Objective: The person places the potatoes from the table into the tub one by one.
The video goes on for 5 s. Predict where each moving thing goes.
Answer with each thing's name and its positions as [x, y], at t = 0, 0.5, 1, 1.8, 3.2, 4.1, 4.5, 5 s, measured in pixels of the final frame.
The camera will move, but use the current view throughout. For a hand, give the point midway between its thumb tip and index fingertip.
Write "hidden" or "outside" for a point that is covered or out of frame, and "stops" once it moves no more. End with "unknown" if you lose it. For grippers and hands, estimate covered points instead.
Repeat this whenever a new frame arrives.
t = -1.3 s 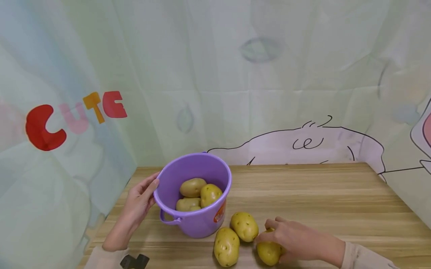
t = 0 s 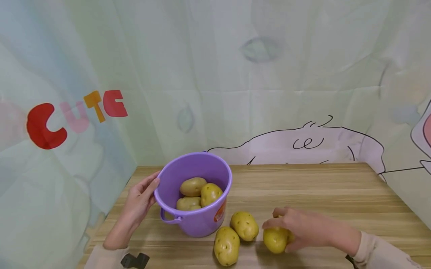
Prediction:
yellow potato: [277, 238] [278, 234] [277, 229] [274, 215] [251, 182] [230, 173] [219, 175] [207, 177]
right hand: [266, 238] [266, 234] [266, 231] [263, 217] [240, 183] [220, 177] [209, 177] [198, 179]

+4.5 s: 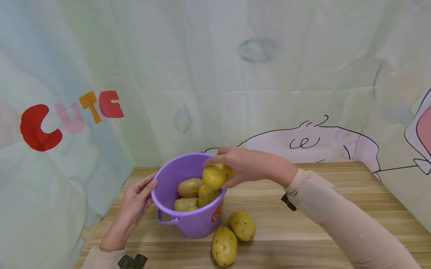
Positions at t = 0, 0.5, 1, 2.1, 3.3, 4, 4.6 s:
yellow potato: [216, 176] [204, 177] [195, 181] [184, 202] stops
right hand: [206, 177] [195, 179] [186, 182] [180, 181] [197, 174] [212, 179] [226, 184]

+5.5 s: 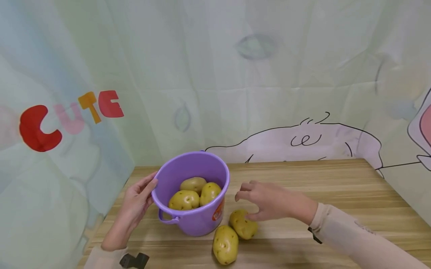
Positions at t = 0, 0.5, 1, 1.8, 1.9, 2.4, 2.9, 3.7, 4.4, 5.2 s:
yellow potato: [243, 224] [243, 224] [243, 224] [243, 225] [244, 225] [247, 221] [250, 208] [251, 187] [244, 171] [217, 168]
right hand: [233, 209] [230, 221] [230, 228] [231, 231] [232, 230] [236, 225] [239, 214] [238, 192] [230, 177] [204, 172]

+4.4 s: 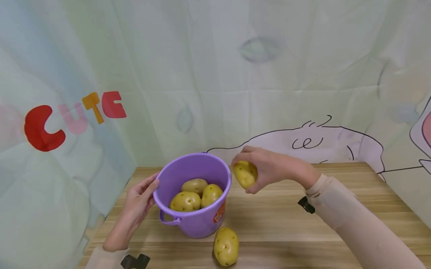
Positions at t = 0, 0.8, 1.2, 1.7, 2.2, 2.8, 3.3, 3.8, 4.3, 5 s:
yellow potato: [246, 173] [219, 169] [210, 170] [197, 179] stops
right hand: [231, 179] [205, 173] [196, 174] [195, 174] [203, 174] [215, 182] [226, 201] [229, 224] [219, 240] [211, 253]

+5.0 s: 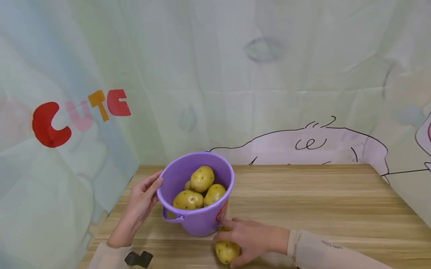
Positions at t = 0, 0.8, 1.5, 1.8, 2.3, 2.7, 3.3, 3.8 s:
yellow potato: [228, 247] [228, 248] [235, 243] [240, 239] [248, 229] [255, 219] [262, 203] [262, 188]
right hand: [214, 252] [216, 254] [222, 247] [226, 244] [234, 235] [240, 224] [247, 208] [246, 193]

